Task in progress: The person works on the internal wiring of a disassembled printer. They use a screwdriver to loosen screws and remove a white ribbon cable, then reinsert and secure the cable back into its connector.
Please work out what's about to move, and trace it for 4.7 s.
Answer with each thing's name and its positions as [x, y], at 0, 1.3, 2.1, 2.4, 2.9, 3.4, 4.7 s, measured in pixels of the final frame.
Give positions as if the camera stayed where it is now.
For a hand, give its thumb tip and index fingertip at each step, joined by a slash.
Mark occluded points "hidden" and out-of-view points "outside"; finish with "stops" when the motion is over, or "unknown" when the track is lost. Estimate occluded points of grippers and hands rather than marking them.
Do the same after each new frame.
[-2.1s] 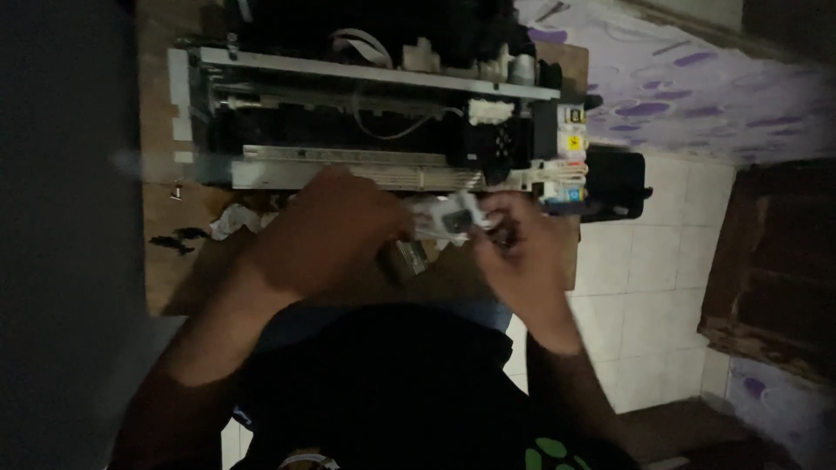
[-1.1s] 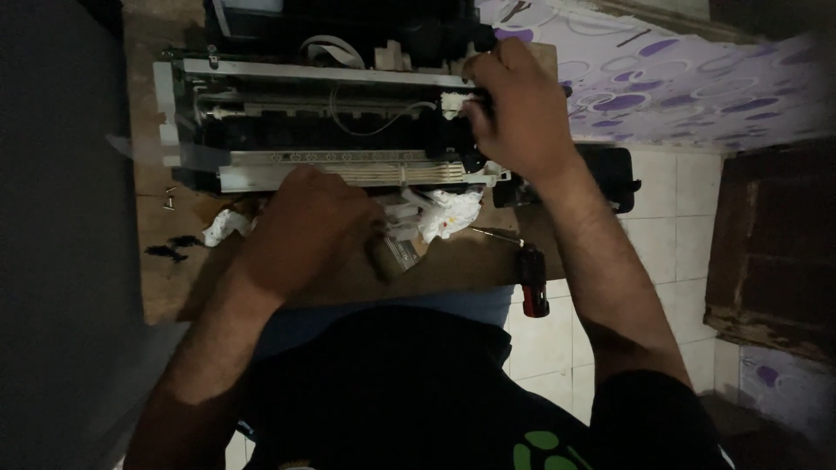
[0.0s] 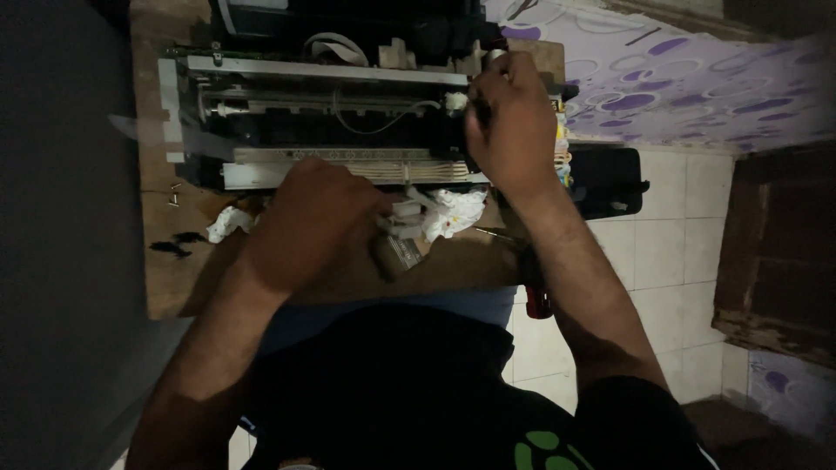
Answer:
bundle of white ink tubes: [395, 215] [341, 245] stops
red and black screwdriver: [536, 290] [536, 290] [525, 254] stops
left hand: [377, 217]/[396, 217] [462, 139]/[450, 113] [459, 127]/[469, 79] [460, 127]/[469, 81] [465, 122]/[466, 80] [462, 118]/[483, 96] [448, 115]/[462, 82]
right hand: [476, 109]/[474, 93] [518, 258]/[540, 226] [506, 264]/[517, 231] [508, 262]/[515, 231] [509, 260]/[513, 237] [509, 258]/[513, 237] [517, 251]/[517, 236]

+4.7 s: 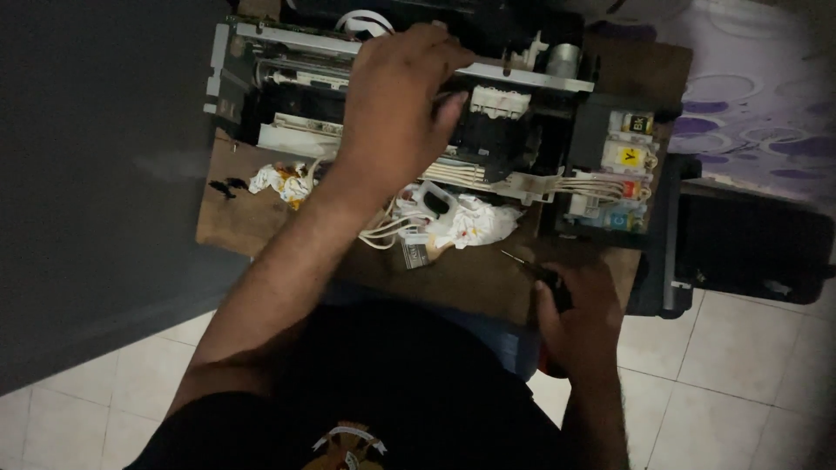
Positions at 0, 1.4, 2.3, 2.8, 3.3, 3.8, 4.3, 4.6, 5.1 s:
red and black screwdriver: [555, 287] [562, 312] [545, 315] stops
left hand: [461, 102]/[476, 65] [371, 120]/[374, 98] [378, 285]/[391, 275] [379, 272]/[390, 262] [422, 305]/[396, 308] [418, 328]/[435, 318] [451, 325]/[463, 322] stops
right hand: [541, 285]/[546, 267] [551, 270]/[554, 252] [529, 263]/[534, 248] [518, 234]/[519, 231] [495, 128]/[515, 81] [504, 112]/[504, 76] [507, 103]/[515, 89] [520, 104]/[519, 116] [505, 106]/[520, 109]

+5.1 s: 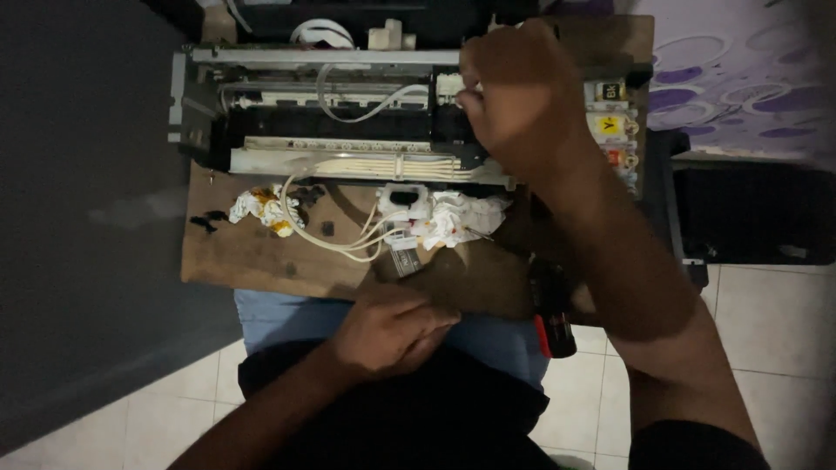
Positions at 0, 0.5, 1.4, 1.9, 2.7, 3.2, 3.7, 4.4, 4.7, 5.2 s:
black print head carriage: [451, 117] [451, 117] [451, 117] [451, 117] [465, 108] [462, 102] [464, 112] [459, 111] [436, 114] [449, 113]
left hand: [446, 326]/[455, 319] [451, 318]/[455, 313] [407, 214]/[420, 196] [412, 134]/[408, 88] [352, 260]/[367, 254] [330, 260]/[352, 254] [337, 251]/[351, 253] [358, 249]/[375, 219] [384, 161]/[371, 138] [432, 132]/[394, 148]
right hand: [464, 94]/[479, 93] [441, 96]/[452, 49] [452, 95]/[465, 58] [452, 110]/[464, 74] [464, 105]/[478, 59] [462, 105]/[467, 55] [488, 116]/[509, 69] [476, 170]/[510, 91] [438, 192]/[480, 103] [357, 307]/[412, 354]

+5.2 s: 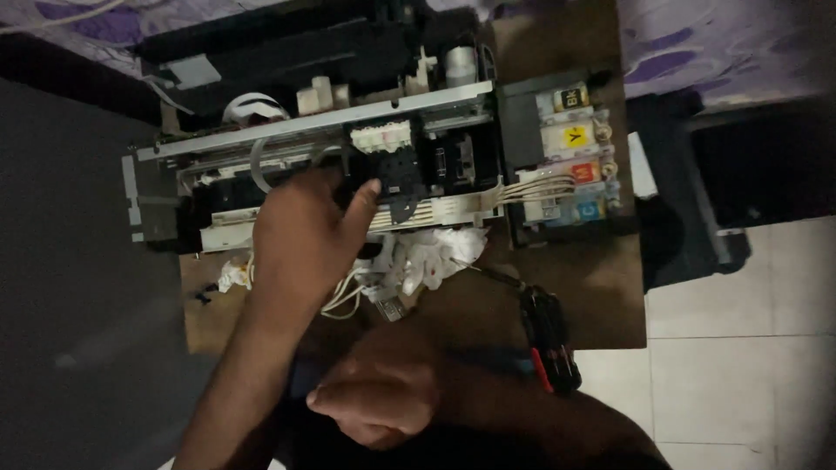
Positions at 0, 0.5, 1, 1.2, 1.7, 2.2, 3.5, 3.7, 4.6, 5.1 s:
black print head carriage: [388, 164] [367, 171] [308, 179] [311, 179] [259, 228] stops
bundle of white ink tubes: [340, 303] [340, 303] [340, 303] [340, 303] [340, 303] [275, 252] [310, 255] [313, 254] [313, 242] [311, 243]
white ink damper: hidden hidden hidden hidden hidden hidden [204, 202] [231, 193] [239, 189] [234, 193]
left hand: [372, 189]/[338, 211] [346, 182]/[323, 212] [288, 189]/[270, 214] [288, 186]/[270, 218] [270, 245]/[273, 228] [319, 316]/[326, 299] [274, 294]/[277, 278] [275, 289]/[274, 272] [267, 275]/[272, 259] [278, 271]/[275, 258]
right hand: [317, 392]/[382, 429] [388, 357]/[371, 347] [382, 343]/[372, 338] [378, 342]/[365, 335] [363, 377]/[381, 369] [391, 295]/[385, 263] [265, 180]/[270, 173] [274, 180]/[275, 170] [273, 171]/[294, 167] unknown

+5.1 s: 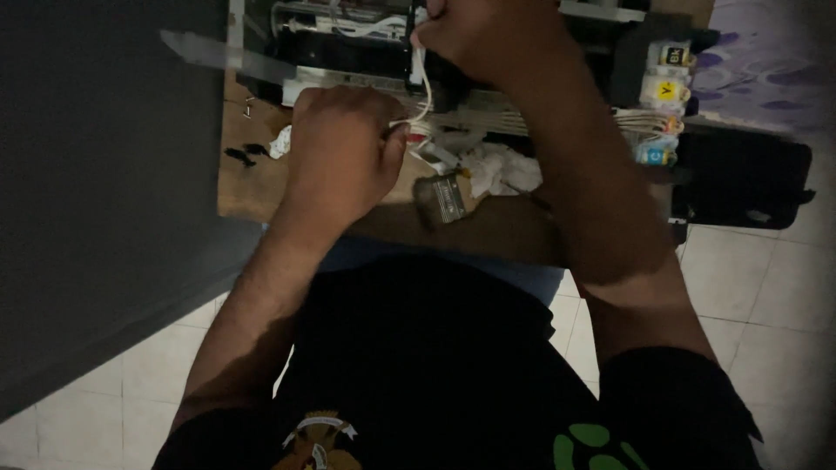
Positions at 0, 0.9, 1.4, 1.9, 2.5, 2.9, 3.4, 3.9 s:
bundle of white ink tubes: [414, 120] [402, 115] [420, 103] [421, 119] [431, 111] [409, 121] stops
white ink damper: hidden hidden [437, 50] [440, 67] [443, 42] [432, 29] [447, 28] [444, 37]
left hand: [404, 133]/[401, 120] [398, 125]/[405, 109] [411, 104]/[401, 59] [431, 75]/[431, 55] [432, 52]/[423, 78] [454, 41]/[415, 55] [450, 35]/[428, 35] [450, 30]/outside

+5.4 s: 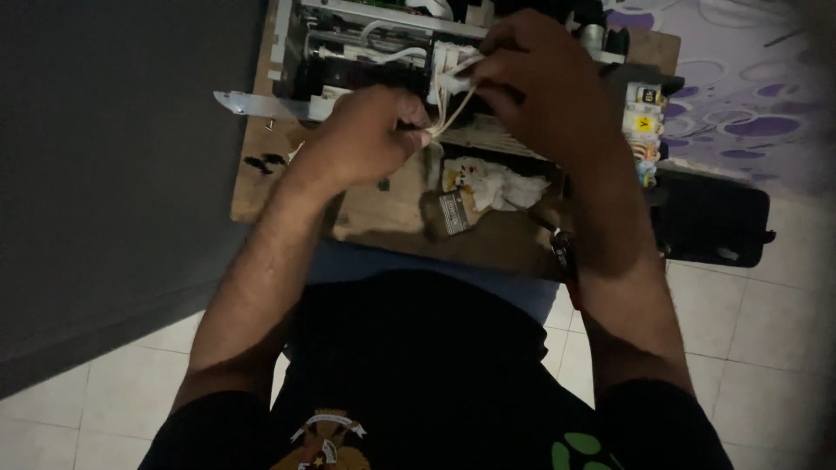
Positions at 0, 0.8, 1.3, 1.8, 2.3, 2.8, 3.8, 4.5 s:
black print head carriage: [457, 85] [457, 85] [457, 85] [457, 85] [457, 85] [457, 85] [486, 79] [458, 83]
bundle of white ink tubes: [434, 132] [434, 135] [443, 126] [426, 147] [431, 147] [426, 148] [464, 131] [447, 129]
white ink damper: [464, 72] [492, 99] [493, 86] [466, 58] hidden hidden [464, 56] [463, 71]
left hand: [428, 136]/[428, 121] [428, 139]/[431, 127] [453, 121]/[442, 89] [470, 74]/[436, 90] [476, 67]/[454, 68] [475, 65]/[454, 59] [470, 86]/[448, 84] [453, 148]/[421, 118]
right hand: [473, 83]/[474, 72] [486, 123]/[501, 71] [479, 111]/[510, 67] [484, 117]/[480, 73] [491, 117]/[468, 85] [500, 103]/[490, 77] [489, 93]/[477, 52] [497, 95]/[465, 65]

